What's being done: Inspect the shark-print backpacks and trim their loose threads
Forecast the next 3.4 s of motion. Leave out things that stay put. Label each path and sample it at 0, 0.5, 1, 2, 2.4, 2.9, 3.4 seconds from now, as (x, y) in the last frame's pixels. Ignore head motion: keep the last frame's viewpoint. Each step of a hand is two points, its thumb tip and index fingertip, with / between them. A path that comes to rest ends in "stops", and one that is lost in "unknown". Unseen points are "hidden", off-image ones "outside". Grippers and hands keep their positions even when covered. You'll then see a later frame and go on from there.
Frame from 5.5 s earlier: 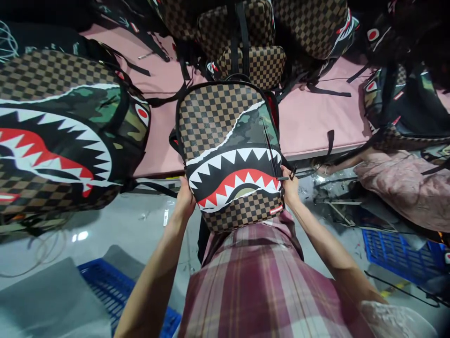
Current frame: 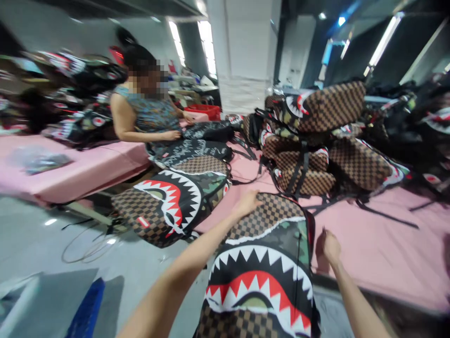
checkered camo shark-print backpack: (262, 272) (265, 284) (259, 271) (264, 279) (267, 279) (270, 272) (263, 278)
small black thread snips: (325, 233) (366, 300) (352, 313) outside (331, 334) (337, 337) outside
left hand: (261, 203)/(260, 195) (234, 300)/(242, 314) (225, 319)/(240, 316) (260, 294)/(251, 298) (229, 279)/(229, 273) outside/(314, 333) (277, 258)/(270, 261)
right hand: (320, 234)/(319, 235) (350, 280)/(337, 274) unknown

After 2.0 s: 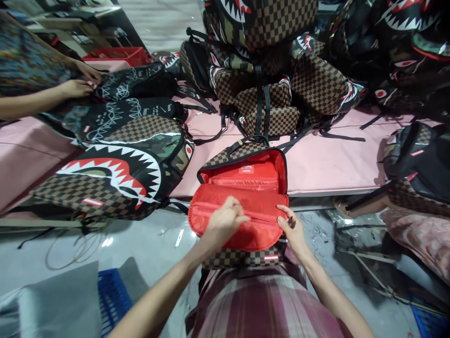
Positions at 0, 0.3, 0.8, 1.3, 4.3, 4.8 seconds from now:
checkered camo shark-print backpack: (243, 205) (244, 203) (246, 198) (243, 205) (240, 207) (256, 191)
small black thread snips: (291, 223) (296, 217) (300, 217) (282, 236) (308, 198) (316, 180)
left hand: (240, 214)/(234, 219) (208, 213)/(208, 210) (277, 255)/(284, 220) (248, 185)/(245, 191) (167, 157)/(185, 163) unknown
right hand: (279, 216)/(278, 207) (282, 211)/(278, 205) (285, 211)/(281, 206) (274, 229)/(270, 225) (302, 192)/(297, 192) (302, 175)/(296, 174)

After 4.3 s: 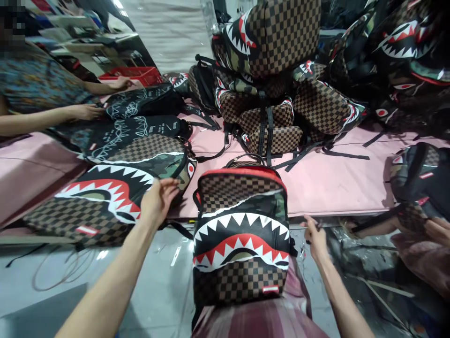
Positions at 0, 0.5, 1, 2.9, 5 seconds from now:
checkered camo shark-print backpack: (241, 235) (259, 222) (261, 250) (329, 208) hidden
small black thread snips: (314, 228) (324, 214) hidden hidden hidden
right hand: (308, 221)/(302, 219) (308, 210)/(302, 205) (284, 244)/(289, 217) outside unknown

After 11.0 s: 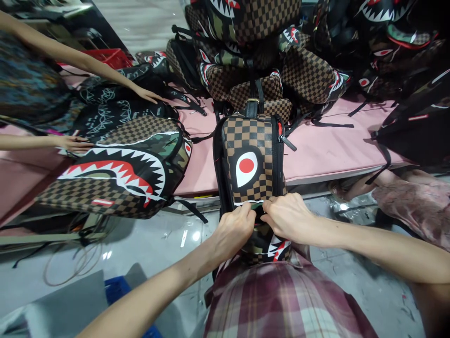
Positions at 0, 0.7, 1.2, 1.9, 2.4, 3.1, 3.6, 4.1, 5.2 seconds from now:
checkered camo shark-print backpack: (251, 188) (262, 188) (259, 186) (244, 187) (226, 193) (252, 186) (251, 196) (256, 196) (256, 187)
small black thread snips: hidden hidden hidden (319, 182) (274, 181) (294, 216) hidden hidden hidden
left hand: (245, 219)/(247, 224) (211, 186)/(217, 199) (231, 157)/(234, 164) (230, 184)/(228, 169) unknown
right hand: (266, 214)/(273, 217) (275, 207)/(278, 211) (276, 204)/(278, 209) (303, 184)/(301, 174) (268, 178)/(263, 181) (299, 210)/(279, 199) (270, 193)/(259, 191) (278, 208)/(265, 207) (274, 221)/(266, 220)

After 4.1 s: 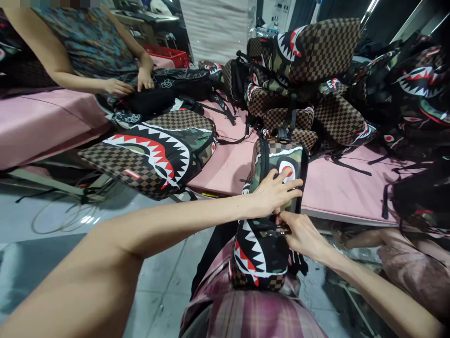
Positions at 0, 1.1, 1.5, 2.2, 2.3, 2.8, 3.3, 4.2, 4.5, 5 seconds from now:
checkered camo shark-print backpack: (271, 216) (273, 206) (270, 212) (299, 169) (301, 167) (308, 175) (308, 179) (328, 181) (337, 185) (317, 173)
small black thread snips: hidden hidden (284, 231) (317, 230) (337, 227) (380, 181) (391, 160) (415, 176) (428, 187) (387, 98)
left hand: (281, 204)/(300, 196) (251, 238)/(256, 240) (272, 170)/(262, 153) (280, 194)/(274, 194) (280, 194)/(274, 197) (280, 201)/(278, 189) (287, 207)/(292, 194) (311, 162)/(331, 138) (322, 164)/(342, 141) (338, 174)/(342, 123)
right hand: (289, 235)/(277, 230) (284, 247)/(274, 244) (283, 221)/(276, 220) (306, 219)/(312, 205) (320, 213)/(325, 202) (355, 171)/(356, 159) (388, 151)/(377, 151) (396, 163)/(382, 152) (397, 173)/(382, 164) (356, 95)/(343, 101)

